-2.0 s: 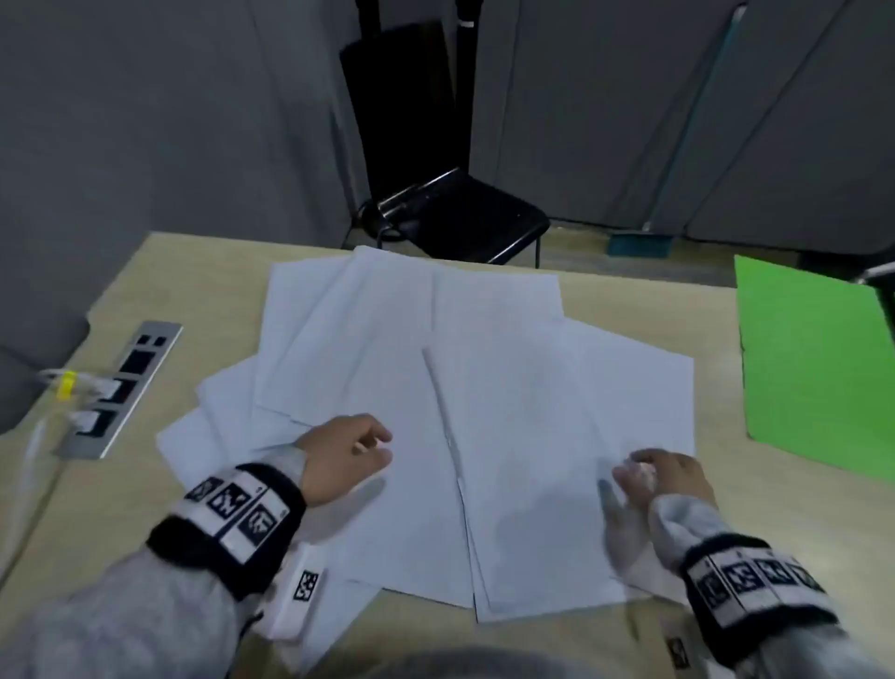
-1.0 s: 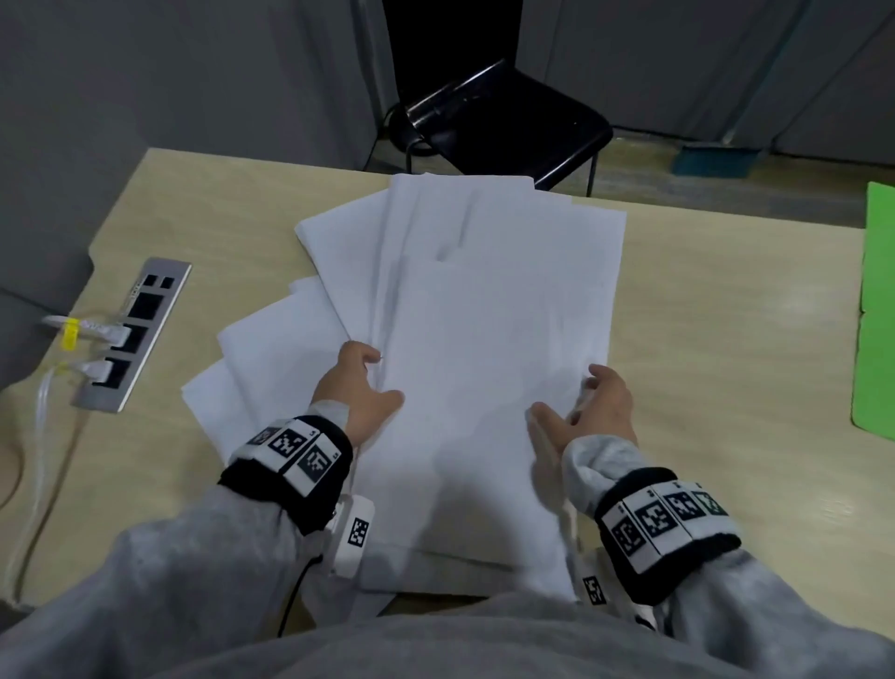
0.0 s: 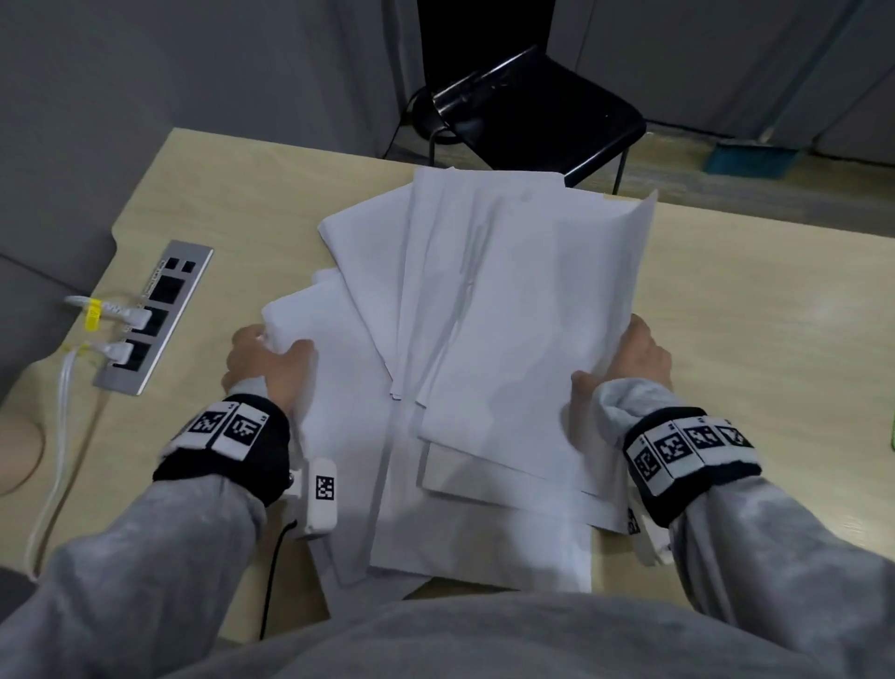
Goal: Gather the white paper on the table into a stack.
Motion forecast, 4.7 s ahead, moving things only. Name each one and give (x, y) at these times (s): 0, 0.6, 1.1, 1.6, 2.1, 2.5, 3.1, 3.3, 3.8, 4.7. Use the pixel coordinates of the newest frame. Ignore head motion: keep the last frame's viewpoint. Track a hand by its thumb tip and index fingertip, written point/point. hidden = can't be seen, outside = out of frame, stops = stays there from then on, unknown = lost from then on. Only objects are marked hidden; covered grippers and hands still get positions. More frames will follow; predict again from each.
stack of white paper: (475, 378) (477, 383) (485, 365) (510, 213) hidden hidden (504, 389) (468, 393) (455, 479) (418, 515)
left hand: (303, 341)/(259, 331) (381, 324)/(331, 328) (440, 387)/(427, 367) (412, 324)/(401, 274) (404, 316)/(380, 253) (353, 307)/(312, 200) (398, 384)/(372, 295) (341, 316)/(314, 292) (319, 347)/(296, 263) (353, 340)/(346, 283)
right hand: (578, 380)/(622, 335) (547, 381)/(602, 330) (536, 389)/(586, 334) (579, 312)/(608, 286) (617, 353)/(672, 314) (658, 400)/(735, 247) (614, 360)/(657, 265) (713, 313)/(744, 253) (687, 351)/(704, 231) (599, 319)/(609, 250)

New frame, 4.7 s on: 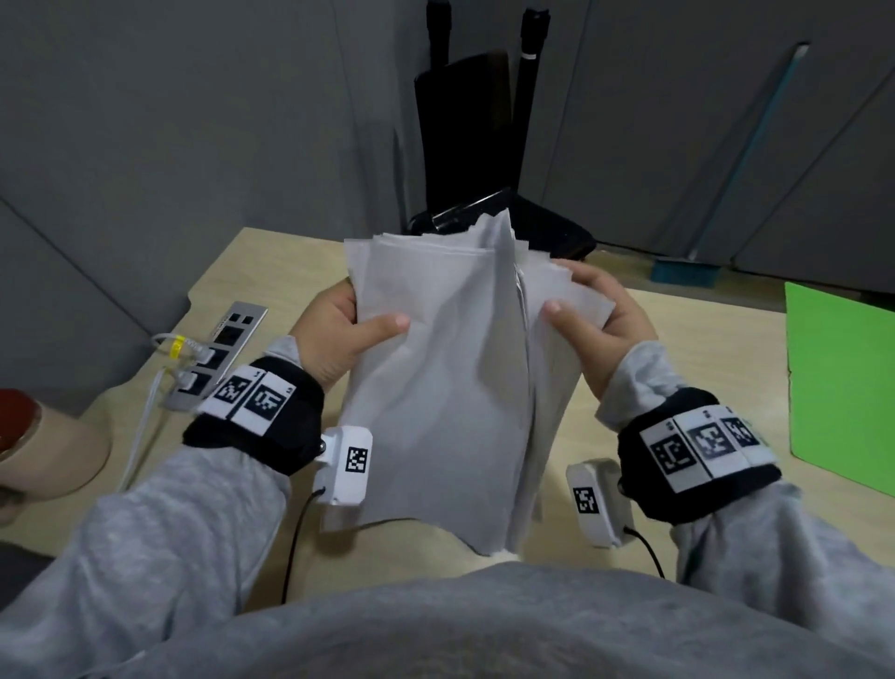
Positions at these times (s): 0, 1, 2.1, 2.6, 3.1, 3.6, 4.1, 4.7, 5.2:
stack of white paper: (459, 378) (484, 306) (473, 317) (469, 311) (470, 325) (480, 310) (481, 327) (473, 316) (471, 323)
left hand: (410, 321)/(407, 291) (418, 284)/(404, 265) (379, 223)/(377, 212) (338, 220)/(365, 211) (428, 314)/(410, 303) (418, 280)/(405, 275) (434, 313)/(423, 292) (404, 284)/(403, 292) (378, 290)/(327, 220)
right hand: (547, 301)/(549, 267) (554, 294)/(570, 267) (555, 292)/(565, 269) (553, 289)/(558, 276) (528, 306)/(530, 292) (552, 283)/(563, 269) (534, 310)/(541, 294) (550, 297)/(633, 240) (563, 296)/(563, 294)

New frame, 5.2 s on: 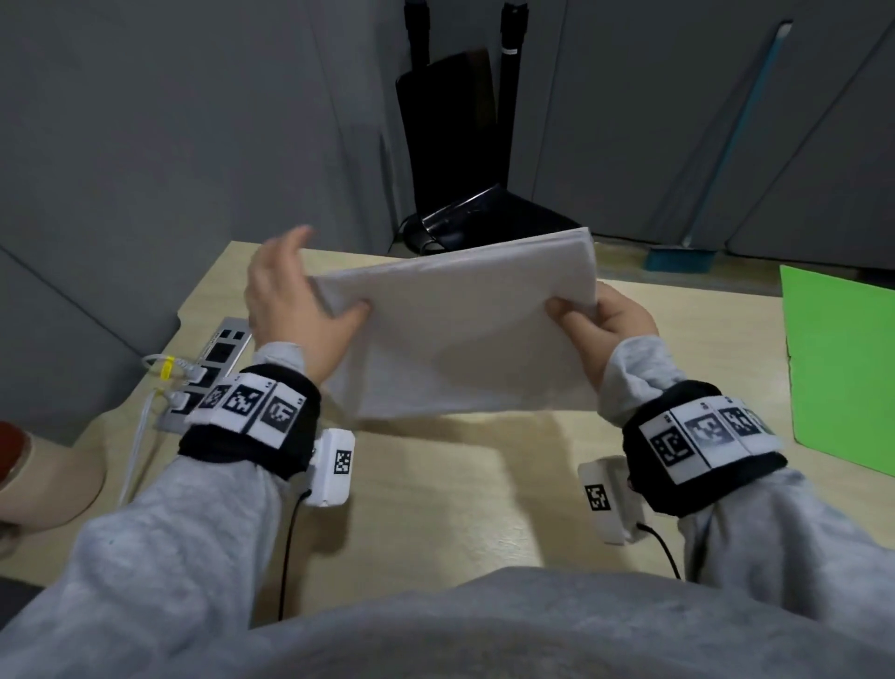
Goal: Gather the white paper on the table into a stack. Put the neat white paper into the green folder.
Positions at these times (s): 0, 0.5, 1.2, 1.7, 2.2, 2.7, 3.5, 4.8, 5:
stack of white paper: (459, 329) (466, 314) (475, 355) (480, 336) (478, 339) (482, 335) (488, 317) (442, 369) (456, 372)
left hand: (363, 300)/(307, 232) (347, 310)/(353, 293) (378, 348)/(365, 333) (361, 335)/(355, 321) (370, 314)/(372, 296) (391, 314)/(388, 304) (428, 295)/(424, 290) (420, 320)/(448, 322) (410, 325)/(406, 345)
right hand: (551, 296)/(550, 294) (573, 319)/(569, 307) (574, 365)/(585, 353) (584, 346)/(583, 336) (569, 340)/(653, 302) (546, 294)/(535, 296) (554, 299)/(563, 286) (533, 316)/(531, 229) (526, 302)/(532, 328)

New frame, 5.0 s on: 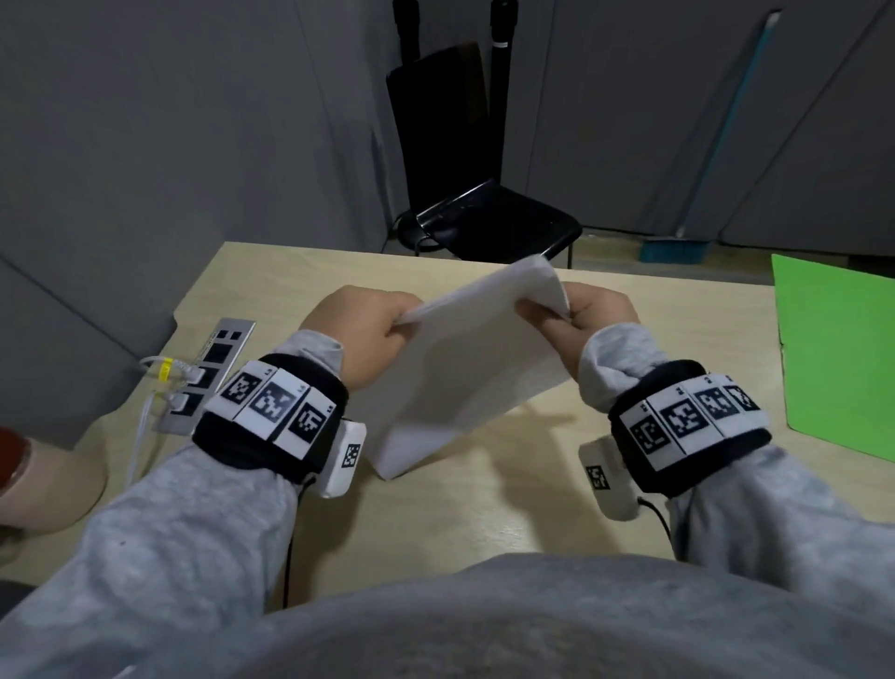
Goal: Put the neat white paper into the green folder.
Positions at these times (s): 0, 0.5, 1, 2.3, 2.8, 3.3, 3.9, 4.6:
stack of white paper: (454, 367) (482, 305) (476, 360) (445, 351) (505, 382) (580, 392) (533, 394) (414, 392)
green folder: (838, 357) (838, 357) (838, 357) (838, 357) (838, 357) outside (784, 402) (573, 397)
left hand: (407, 321)/(404, 341) (354, 294)/(344, 291) (358, 327)/(358, 296) (406, 326)/(418, 327) (450, 342)/(457, 345) (537, 356)/(529, 355) (482, 360)/(488, 353) (354, 362)/(365, 353)
right hand: (522, 296)/(528, 322) (578, 292)/(577, 302) (571, 348)/(571, 341) (526, 302)/(518, 292) (657, 354)/(658, 354) (749, 411)/(784, 395) (650, 443)/(665, 403) (505, 366)/(486, 415)

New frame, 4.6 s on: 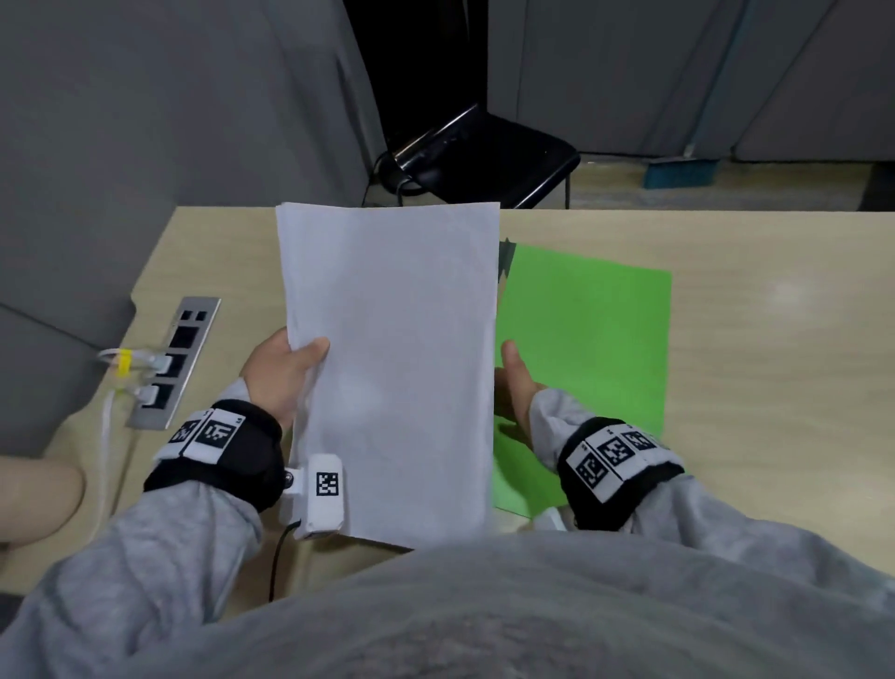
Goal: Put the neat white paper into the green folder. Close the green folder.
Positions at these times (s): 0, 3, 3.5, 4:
green folder: (573, 364) (538, 355) (486, 348) (361, 333)
left hand: (325, 344)/(336, 332) (505, 382)/(497, 371) (427, 420)/(405, 405) (288, 392)/(280, 389)

